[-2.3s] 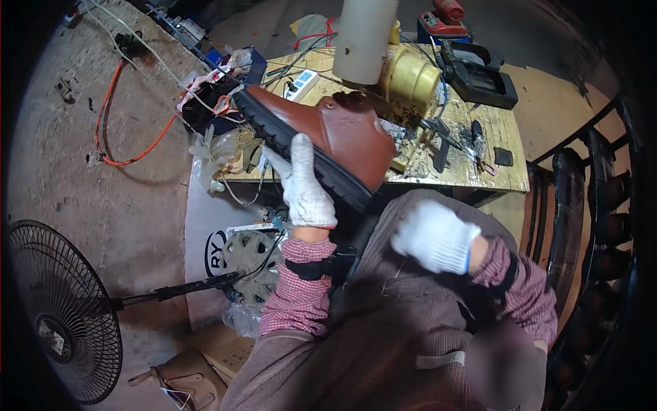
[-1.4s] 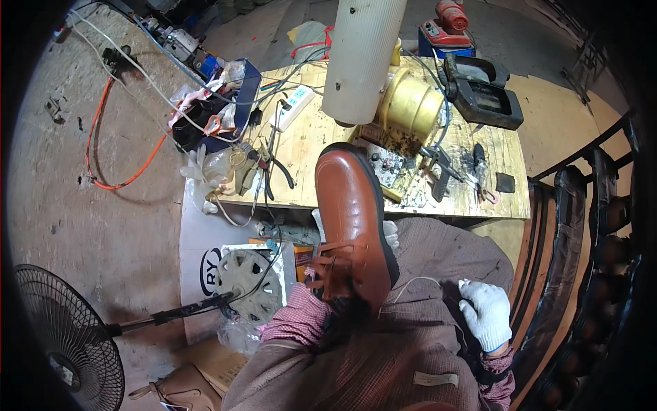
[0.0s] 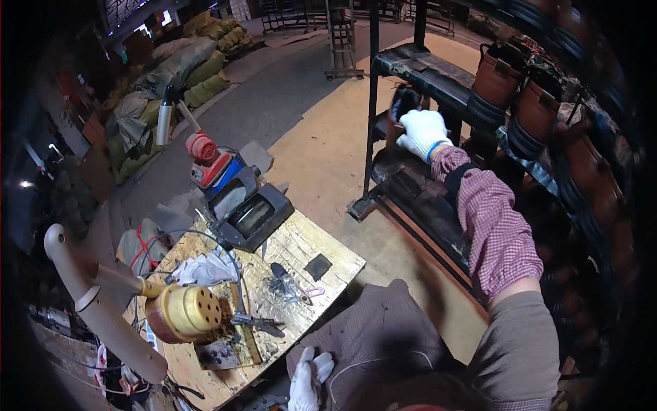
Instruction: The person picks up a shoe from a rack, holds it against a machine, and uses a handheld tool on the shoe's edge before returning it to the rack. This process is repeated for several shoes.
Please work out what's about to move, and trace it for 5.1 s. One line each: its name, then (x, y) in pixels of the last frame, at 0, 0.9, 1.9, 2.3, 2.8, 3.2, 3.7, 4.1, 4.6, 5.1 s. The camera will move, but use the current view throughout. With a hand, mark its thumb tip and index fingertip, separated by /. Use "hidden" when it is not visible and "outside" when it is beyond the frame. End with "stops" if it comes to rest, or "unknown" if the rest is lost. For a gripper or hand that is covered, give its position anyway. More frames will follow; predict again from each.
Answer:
brown leather shoe: (403, 115) (415, 127) stops
brown leather shoe: (496, 84) (302, 393) (208, 404) (211, 389) (156, 395) (162, 395) outside (198, 410) (318, 362) (459, 67)
left hand: (303, 359)/(314, 350) (257, 399)/(292, 363) (204, 410)/(209, 381) (191, 399)/(198, 372) (150, 382)/(153, 389) (148, 381)/(156, 383) (177, 408)/(177, 403) outside/(194, 385) (279, 387)/(297, 354) (301, 366)/(309, 355)
right hand: (405, 143)/(408, 131) outside (382, 386)/(366, 369) (379, 381)/(362, 366) (386, 369)/(368, 354) (343, 381)/(316, 369) (315, 406)/(309, 404) (363, 398)/(333, 378) outside/(374, 408) (474, 97)/(475, 76)

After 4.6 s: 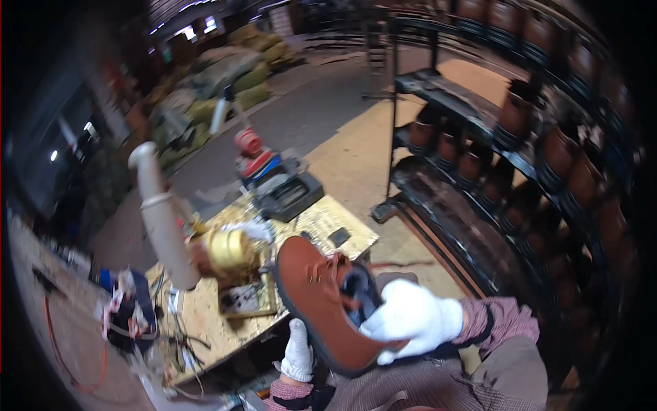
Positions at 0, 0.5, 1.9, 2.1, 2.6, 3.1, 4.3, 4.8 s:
brown leather shoe: (328, 303) (470, 80) hidden hidden hidden hidden hidden (470, 93)
brown leather shoe: (516, 111) (516, 111) (212, 327) (203, 326) (189, 342) (154, 318) (165, 339) (263, 339)
left hand: (290, 321)/(311, 304) (311, 314)/(320, 311) (226, 341)/(235, 322) (218, 342)/(228, 321) (207, 348)/(224, 325) (178, 315)/(173, 331) (176, 355)/(187, 335) (240, 364)/(263, 331)
right hand: (382, 357)/(371, 333) (461, 105)/(464, 90) (364, 351)/(346, 329) (377, 347)/(362, 326) (371, 350)/(355, 331) (381, 340)/(366, 323) (386, 336)/(376, 326) (348, 386)/(310, 360)

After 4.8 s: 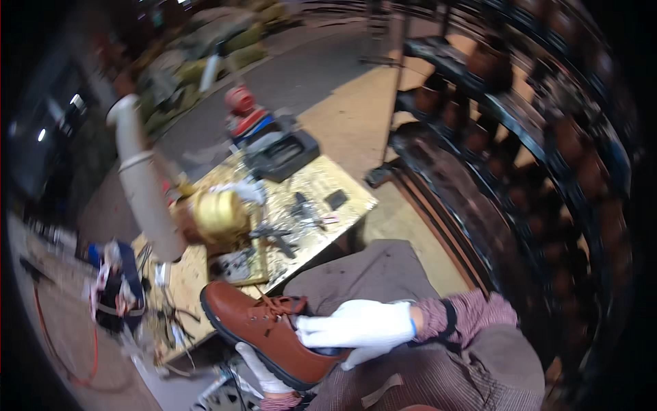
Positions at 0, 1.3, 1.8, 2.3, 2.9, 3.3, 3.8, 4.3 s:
brown leather shoe: (269, 331) (531, 98) stops
brown leather shoe: (565, 144) (528, 188) (232, 312) (195, 314) (191, 296) (141, 282) (171, 313) (181, 319)
left hand: (233, 342)/(256, 303) (312, 285)/(337, 274) (231, 322)/(244, 301) (204, 330)/(208, 301) (186, 303)/(189, 300) (143, 267)/(140, 288) (171, 310)/(173, 305) (170, 329)/(176, 309)
right hand: (347, 363)/(308, 337) (480, 234)/(503, 233) (352, 331)/(331, 305) (378, 318)/(367, 296) (382, 312)/(372, 292) (366, 316)/(354, 295) (242, 326)/(225, 319) (377, 317)/(367, 307)

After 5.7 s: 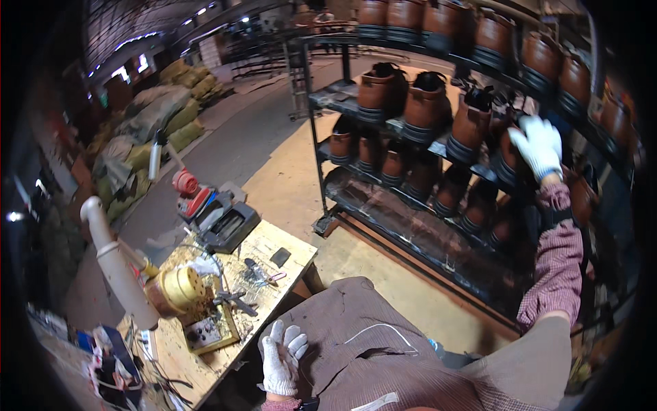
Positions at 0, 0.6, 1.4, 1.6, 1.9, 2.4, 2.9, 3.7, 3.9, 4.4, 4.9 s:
brown leather shoe: (511, 154) (279, 339) (201, 356) (208, 381) (213, 356) (154, 348) (167, 352) (238, 377) (246, 384) (270, 343) (516, 169)
left hand: (260, 336)/(278, 322) (252, 363)/(269, 338) (186, 384)/(189, 359) (183, 396)/(188, 365) (182, 375)/(195, 352) (141, 347)/(137, 372) (139, 362)/(147, 369) (207, 380)/(231, 353) (217, 385)/(239, 355) (235, 350)/(272, 320) (281, 316)/(312, 301)
right hand: (510, 132)/(523, 125) (318, 359)/(312, 339) (352, 323)/(342, 308) (343, 322)/(331, 310) (348, 316)/(336, 307) (382, 291)/(374, 284) (355, 302)/(342, 293) (353, 310)/(337, 296) (332, 340)/(314, 315) (338, 385)/(315, 369) (508, 191)/(529, 186)

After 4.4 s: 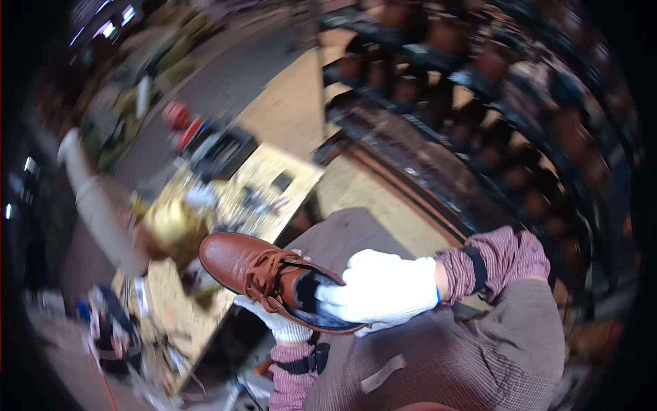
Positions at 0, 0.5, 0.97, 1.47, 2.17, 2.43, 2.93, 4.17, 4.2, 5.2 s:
brown leather shoe: (275, 279) (544, 112) (535, 98) stops
brown leather shoe: hidden (605, 164) (563, 136) (299, 259) (197, 303) (210, 325) (191, 299) (162, 314) (158, 312) (235, 319)
left hand: (235, 292)/(275, 253) (288, 246)/(319, 229) (269, 262)/(301, 243) (240, 312)/(272, 279) (194, 346)/(189, 312) (203, 371)/(200, 329) (169, 322)/(178, 299) (148, 323)/(155, 344) (143, 321)/(150, 343) (191, 356)/(211, 312)
right hand: (356, 327)/(331, 309) (537, 131)/(555, 133) (570, 135)/(578, 137) (347, 289)/(358, 266) (343, 261)/(332, 246) (348, 260)/(335, 249) (352, 257)/(339, 247) (323, 301)/(319, 300) (324, 297)/(319, 295) (291, 305)/(258, 263)

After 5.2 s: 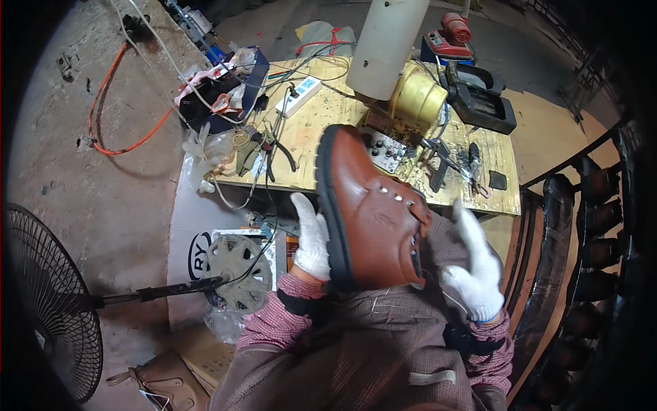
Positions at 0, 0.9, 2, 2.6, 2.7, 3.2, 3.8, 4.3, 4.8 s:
brown leather shoe: (368, 216) (386, 183) (356, 219) (389, 217) (418, 217) hidden hidden hidden hidden
brown leather shoe: hidden hidden hidden hidden hidden hidden hidden (508, 258) (353, 172)
left hand: (292, 190)/(350, 182) (304, 163)/(338, 158) (330, 210)/(368, 205) (349, 190)/(376, 191) (376, 183)/(405, 185) (504, 244)/(511, 263) (488, 254)/(495, 266) (413, 233)/(441, 227) (323, 177)/(354, 168)
right hand: (432, 275)/(450, 217) (420, 238)/(415, 206) (464, 287)/(475, 252) (430, 321)/(416, 300) (443, 318)/(439, 294) unknown

